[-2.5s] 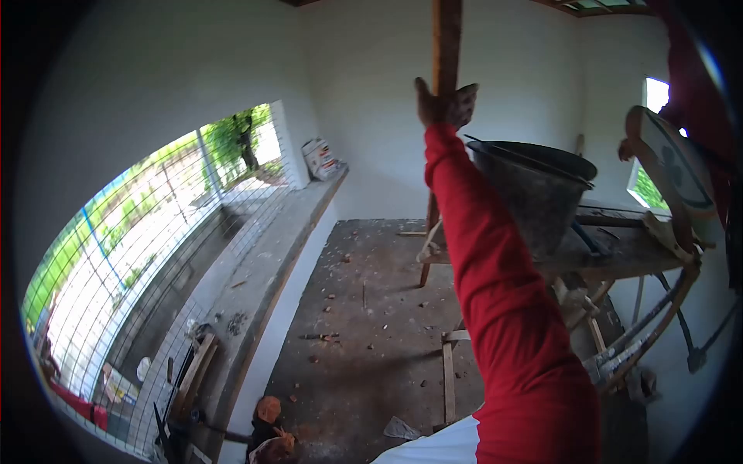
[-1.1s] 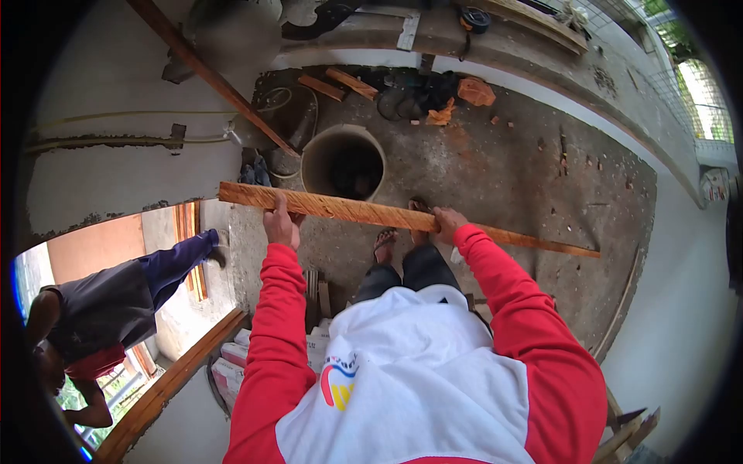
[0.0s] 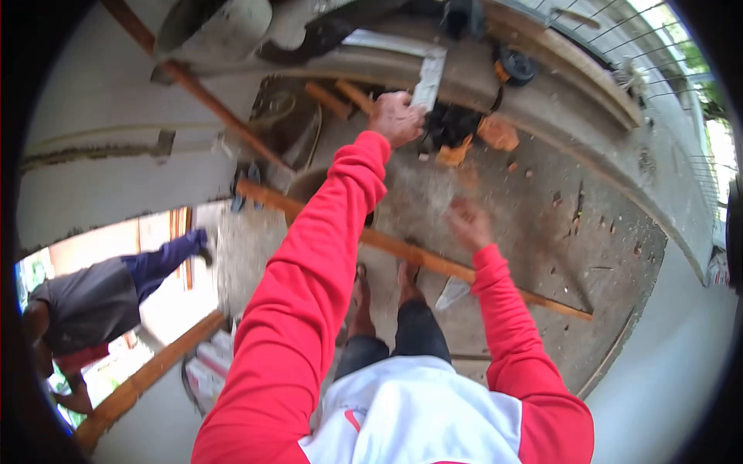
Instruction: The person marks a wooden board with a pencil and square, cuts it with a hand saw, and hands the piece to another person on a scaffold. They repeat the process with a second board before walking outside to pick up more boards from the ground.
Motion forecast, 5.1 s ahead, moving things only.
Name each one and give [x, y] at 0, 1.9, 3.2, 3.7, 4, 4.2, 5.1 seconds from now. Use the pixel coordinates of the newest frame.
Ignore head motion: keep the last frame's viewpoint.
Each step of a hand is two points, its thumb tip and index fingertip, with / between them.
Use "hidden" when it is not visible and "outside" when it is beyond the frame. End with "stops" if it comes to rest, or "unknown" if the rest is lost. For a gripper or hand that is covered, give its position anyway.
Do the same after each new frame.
long wooden board: [412, 253] hidden [350, 212] [359, 224] [403, 249] stops
metal try square: [425, 64] hidden [347, 232] [348, 243] [347, 252] [444, 237] [595, 89]
yellow pencil: hidden hidden [313, 251] [218, 362] hidden hidden hidden
hand saw with black handle: [325, 28] [325, 28] [325, 28] [325, 28] [325, 28] [325, 28] [347, 28]

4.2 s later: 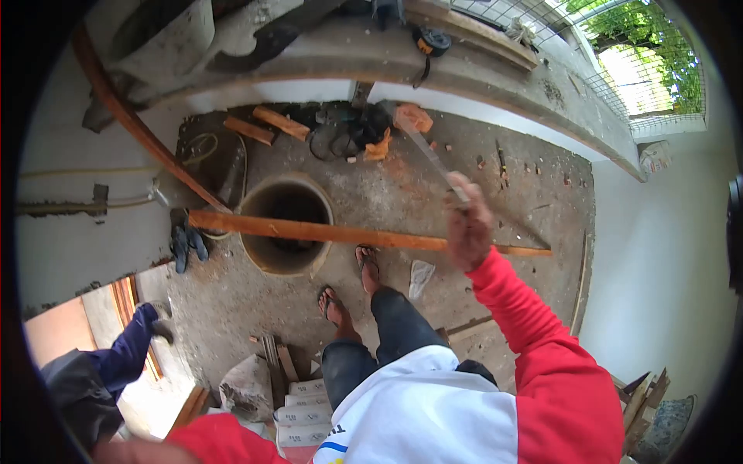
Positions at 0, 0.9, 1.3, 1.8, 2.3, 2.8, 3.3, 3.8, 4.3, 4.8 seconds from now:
long wooden board: [371, 237] [371, 237] [361, 237] [340, 241] [331, 241] [302, 241] [293, 224] [283, 225] stops
metal try square: [435, 160] [495, 47] [495, 47] [495, 47] [495, 47] [495, 47] [495, 47] [495, 47] hidden hidden
hand saw with black handle: [279, 35] [300, 22] [279, 76] [229, 323] [224, 340] [188, 314] [188, 310] [188, 306] [197, 288] [202, 328]
right hand: [451, 207]/[456, 178] [470, 65]/[477, 46] [376, 247]/[365, 218] [353, 246]/[352, 235] [351, 250]/[348, 237] [313, 247]/[308, 237] [305, 236]/[301, 223] [256, 236]/[268, 214] [226, 218]/[240, 223] [224, 219]/[239, 222]

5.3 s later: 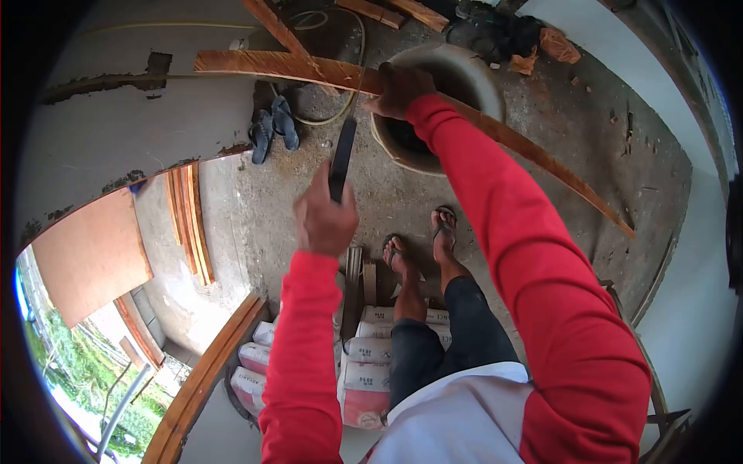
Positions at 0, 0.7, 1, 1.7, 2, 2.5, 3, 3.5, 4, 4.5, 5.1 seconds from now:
long wooden board: [450, 107] [447, 108] [451, 109] [458, 105] [453, 101] [456, 96] [458, 96] [461, 101] [466, 109] [470, 112] [472, 115]
hand saw with black handle: [351, 118] [327, 246] [361, 101] [349, 236] [368, 121] [365, 137] [361, 155] [363, 167] [364, 201] [368, 221] [368, 215]
left hand: [346, 187]/[329, 160] [328, 306]/[312, 284] [359, 174]/[345, 157] [343, 314]/[325, 293] [368, 180]/[351, 158] [361, 199]/[345, 173] [354, 221]/[338, 193] [358, 237]/[339, 210] [365, 279]/[342, 251] [363, 303]/[344, 278] [361, 287]/[346, 260]
right hand: [370, 95]/[386, 82] [377, 102]/[384, 88] [380, 105]/[387, 91] [389, 98]/[396, 81] [390, 99]/[395, 82] [391, 96]/[397, 82] [390, 93]/[400, 79] [395, 92]/[401, 81] [400, 93]/[409, 86] [403, 97]/[413, 88] [406, 102]/[418, 91]

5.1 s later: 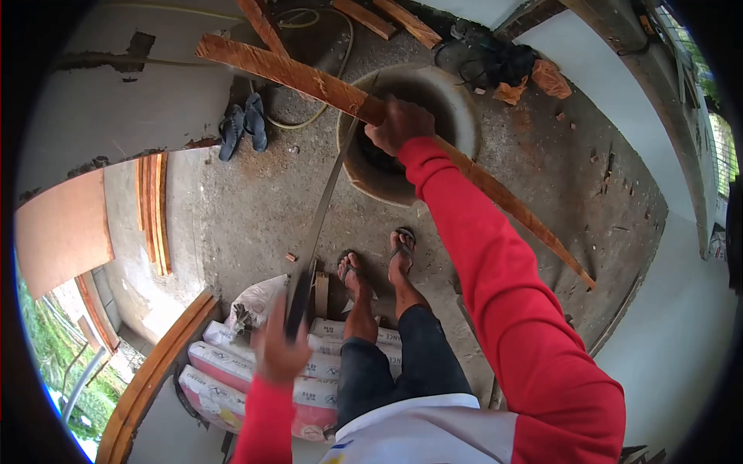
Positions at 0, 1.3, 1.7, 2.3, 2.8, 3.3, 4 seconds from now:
long wooden board: [441, 146] [437, 132] [444, 137] [432, 150] [437, 154] [440, 158] [445, 167]
hand saw with black handle: [312, 244] [318, 245] [357, 174] [334, 251] [333, 239] [346, 223] [412, 128]
left hand: [298, 317]/[285, 289] [300, 337]/[284, 302] [331, 253]/[320, 216] [314, 329]/[298, 297] [308, 322]/[296, 290] [323, 300]/[314, 266] [378, 205]/[372, 171]
right hand: [373, 124]/[388, 112] [390, 127]/[400, 109] [395, 131]/[404, 114] [403, 137]/[409, 121] [402, 140]/[408, 126] [406, 143]/[411, 130] [419, 148]/[424, 131]

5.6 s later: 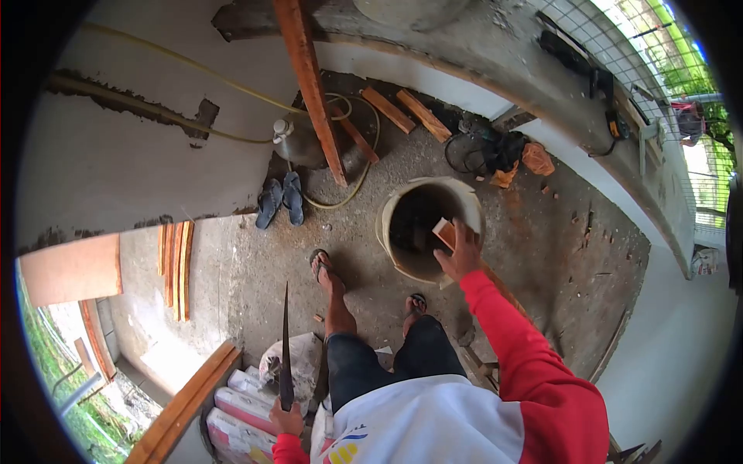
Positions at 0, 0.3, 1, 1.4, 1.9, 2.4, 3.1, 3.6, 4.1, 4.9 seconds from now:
long wooden board: [497, 284] [506, 304] [506, 304] [506, 304] [506, 304] [506, 304] [506, 304] [506, 304] [510, 305] [538, 307]
short cut wooden piece: [355, 136] [355, 136] [356, 139] [348, 173] [356, 329] [493, 368] [624, 446] hidden hidden hidden
hand saw with black handle: [286, 354] [261, 319] [262, 285] [251, 235] [533, 113] [583, 59] [564, 61] stops
left hand: [296, 404]/[286, 398] [257, 366]/[253, 365] [250, 324]/[251, 331] [206, 281]/[209, 289] [463, 116]/[507, 78] [566, 75]/[586, 57] [523, 91]/[547, 80] [458, 225]/[471, 207] [430, 254]/[453, 215] [543, 314]/[541, 306]
right hand: [440, 249]/[457, 221] [356, 223]/[361, 202] [366, 166]/[368, 162] [347, 193]/[359, 184] [345, 370]/[359, 352] [459, 402]/[453, 391] outside/[567, 450] unknown

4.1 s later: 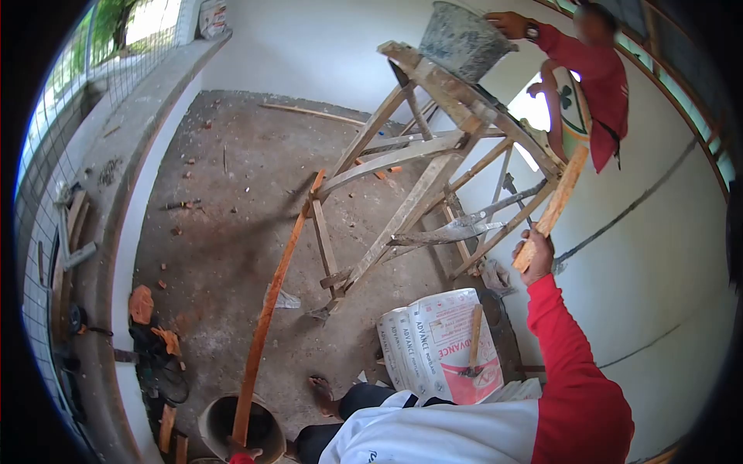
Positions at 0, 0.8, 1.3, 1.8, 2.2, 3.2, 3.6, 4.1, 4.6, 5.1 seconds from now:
long wooden board: [269, 302] [263, 258] [241, 261] [241, 261] [241, 261] [241, 261] [241, 261] [230, 296] [206, 200] [256, 2]
short cut wooden piece: [553, 209] [568, 129] [505, 149] [541, 103] [532, 97] hidden hidden hidden hidden hidden
left hand: [260, 449]/[224, 436] [251, 340]/[246, 336] [176, 414]/[165, 405] [222, 392]/[221, 393] [221, 345]/[220, 348] [225, 370]/[224, 375] [249, 402]/[259, 407] [260, 399]/[266, 402] [214, 339]/[207, 342] [194, 201]/[176, 173]
right hand: [536, 229]/[533, 224] [532, 167]/[530, 167] [493, 172]/[488, 175] [517, 143]/[518, 146] [526, 120]/[525, 127] [351, 294]/[354, 293] [235, 281]/[230, 275] [225, 286]/[224, 286] [195, 206]/[186, 200] outside

